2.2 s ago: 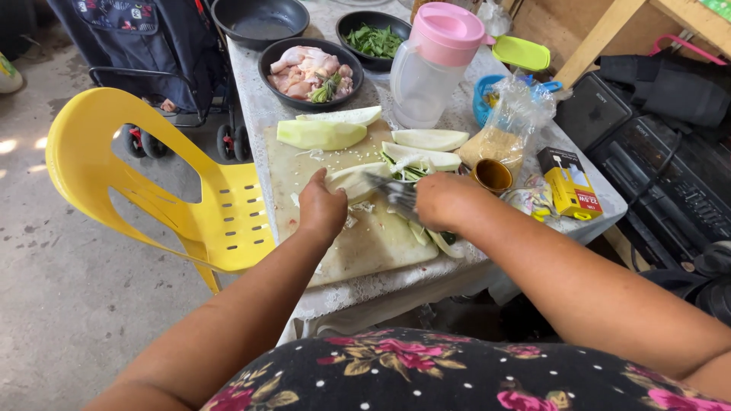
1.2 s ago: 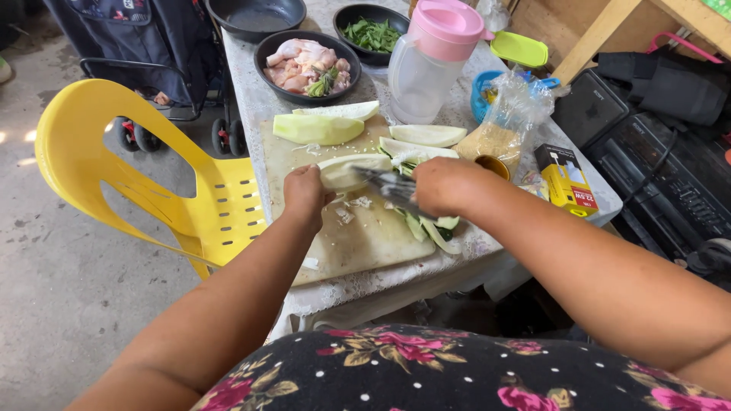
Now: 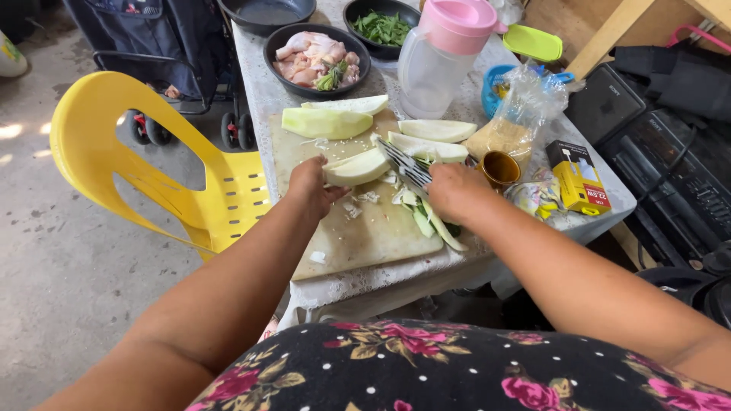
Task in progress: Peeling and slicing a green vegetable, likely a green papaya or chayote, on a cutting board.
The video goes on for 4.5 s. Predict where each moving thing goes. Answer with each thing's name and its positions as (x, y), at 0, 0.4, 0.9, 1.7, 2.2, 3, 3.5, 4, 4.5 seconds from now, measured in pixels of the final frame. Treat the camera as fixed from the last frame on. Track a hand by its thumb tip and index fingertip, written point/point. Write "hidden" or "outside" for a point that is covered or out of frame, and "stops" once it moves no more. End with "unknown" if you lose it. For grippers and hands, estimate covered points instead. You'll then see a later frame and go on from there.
large knife with striped blade and black handle: (416, 172) (364, 205) (414, 196) (408, 211) (292, 155) outside outside outside outside
peeled green papaya wedge: (358, 167) (362, 160) (357, 163) (361, 140) stops
left hand: (321, 153)/(331, 162) (311, 151)/(332, 156) (330, 155)/(314, 153) (355, 132)/(358, 100) (50, 137)/(62, 147) outside outside outside outside
right hand: (426, 189)/(434, 185) (384, 221)/(395, 222) (411, 193)/(411, 206) (410, 221)/(417, 229) (284, 144)/(282, 153) outside outside outside outside

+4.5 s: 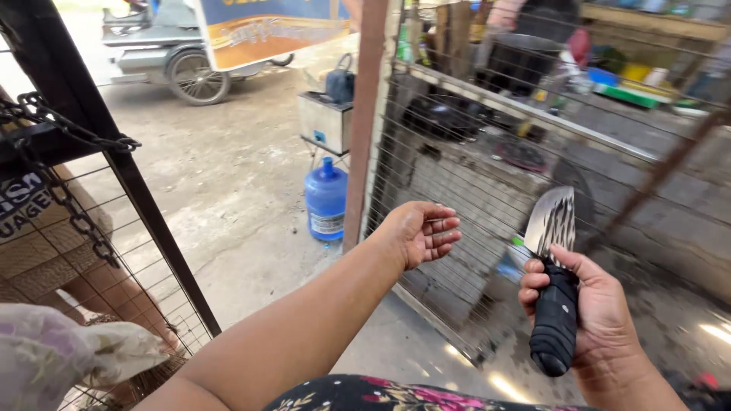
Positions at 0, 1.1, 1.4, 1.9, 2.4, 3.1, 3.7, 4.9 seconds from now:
large knife with striped blade and black handle: (554, 258) (419, 75) (410, 78) (444, 115) (498, 233) hidden hidden hidden
left hand: (444, 209)/(450, 213) (379, 114)/(380, 108) (377, 115)/(380, 111) (411, 145)/(413, 145) (448, 232)/(456, 233) unknown
right hand: (559, 249)/(541, 256) (402, 103)/(405, 98) (394, 104)/(398, 100) (426, 134)/(430, 131) (466, 245)/(475, 245) unknown

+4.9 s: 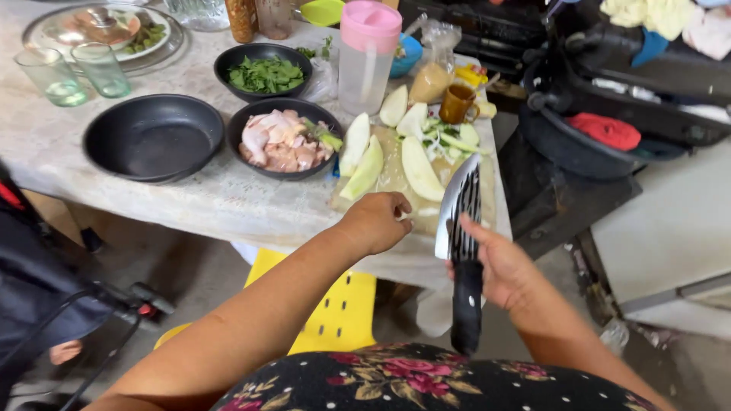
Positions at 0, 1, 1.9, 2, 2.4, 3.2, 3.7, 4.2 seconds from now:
large knife with striped blade and black handle: (464, 235) (462, 153) (481, 155) (482, 155) (479, 158) (466, 165) (456, 173) (454, 172)
peeled green papaya wedge: (420, 169) (409, 148) (416, 158) stops
left hand: (410, 226)/(405, 212) (403, 175)/(384, 176) (385, 167)/(374, 164) (387, 168)/(375, 163) (388, 171)/(377, 162) (384, 171)/(375, 163) (393, 180)/(375, 173) (407, 185)/(382, 180)
right hand: (464, 218)/(451, 234) (467, 155)/(454, 136) (482, 155)/(467, 144) (481, 156)/(464, 144) (480, 159)/(463, 148) (471, 165)/(451, 157) (458, 173)/(445, 161) (461, 171)/(443, 155)

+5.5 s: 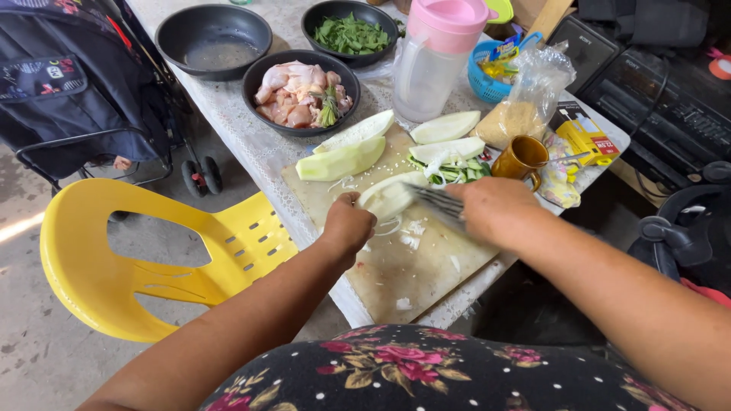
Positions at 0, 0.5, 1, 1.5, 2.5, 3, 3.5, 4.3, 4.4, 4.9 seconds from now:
large knife with striped blade and black handle: (448, 207) (412, 223) (404, 225) (474, 238) (463, 257) (460, 252) (467, 265) (550, 278) (551, 276) (495, 220)
peeled green papaya wedge: (391, 195) (396, 194) (392, 206) (393, 205) (423, 99) (398, 88) (431, 112) (580, 145) stops
peeled green papaya wedge: (447, 151) (447, 151) (447, 151) (447, 151) (447, 151) (447, 151) (447, 151) (435, 170) (439, 168) (472, 208)
left hand: (373, 220)/(361, 194) (362, 205)/(363, 191) (335, 174)/(361, 186) (368, 196)/(372, 199) (423, 131)/(423, 118) (402, 97)/(418, 116) (409, 142)/(411, 148) (416, 159)/(414, 167) (409, 171)/(405, 179) (467, 251)/(447, 229)
right hand: (473, 214)/(446, 191) (443, 231)/(418, 207) (436, 239)/(411, 214) (483, 247)/(478, 212) (467, 259)/(467, 236) (464, 253)/(468, 234) (478, 264)/(472, 254) (576, 278)/(558, 271) (577, 277)/(559, 272) (505, 220)/(497, 207)

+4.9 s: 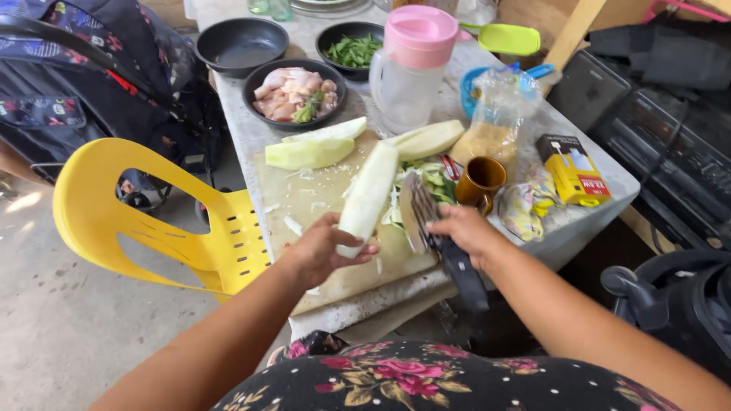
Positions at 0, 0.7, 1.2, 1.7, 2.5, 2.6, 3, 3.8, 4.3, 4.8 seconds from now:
large knife with striped blade and black handle: (432, 228) (423, 171) (422, 160) stops
peeled green papaya wedge: (368, 199) (327, 185) (324, 164) (326, 182) (322, 199) (320, 197) (314, 196) (312, 191) (312, 191) (317, 187)
metal spoon: hidden hidden hidden (480, 186) (395, 177) (368, 191) (346, 177) (332, 186) (319, 193) (300, 207)
left hand: (359, 240)/(354, 220) (342, 196)/(348, 203) (348, 184)/(335, 178) (317, 170)/(310, 162) (301, 196)/(314, 189) (299, 195)/(312, 189) (306, 211)/(311, 184) (306, 194)/(314, 182) stops
right hand: (427, 225)/(430, 214) (418, 166)/(420, 165) (416, 153)/(421, 142) (489, 188)/(501, 187) (428, 181)/(420, 175) (400, 197)/(391, 194) (373, 204)/(359, 177) (358, 194)/(353, 188) (343, 203)/(341, 200) (328, 218)/(326, 219)

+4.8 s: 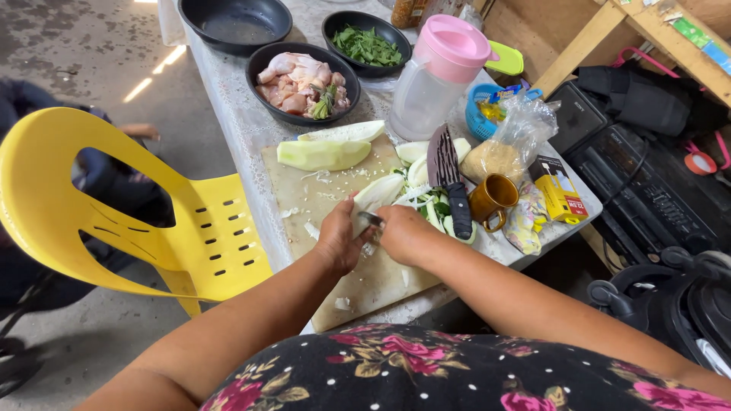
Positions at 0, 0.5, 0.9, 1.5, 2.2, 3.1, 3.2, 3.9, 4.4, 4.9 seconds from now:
metal spoon: (370, 219) (379, 208) (390, 207) (376, 220) (397, 187) (405, 193) (397, 199) (400, 181) (393, 191) (392, 189)
left hand: (348, 198)/(359, 190) (342, 201)/(359, 196) (341, 200)/(361, 198) (344, 200)/(357, 203) (350, 217)/(348, 202) (357, 218)/(349, 200) (357, 216)/(352, 200) (368, 229)/(355, 195) (368, 235)/(365, 192) (373, 236)/(361, 192)
right hand: (385, 231)/(379, 231) (400, 225)/(385, 205) (403, 228)/(391, 207) (399, 240)/(385, 225) (411, 199)/(400, 181) (416, 207)/(403, 191) (414, 213)/(400, 194) (412, 194)/(402, 176) (404, 201)/(394, 193) (400, 200)/(390, 190)

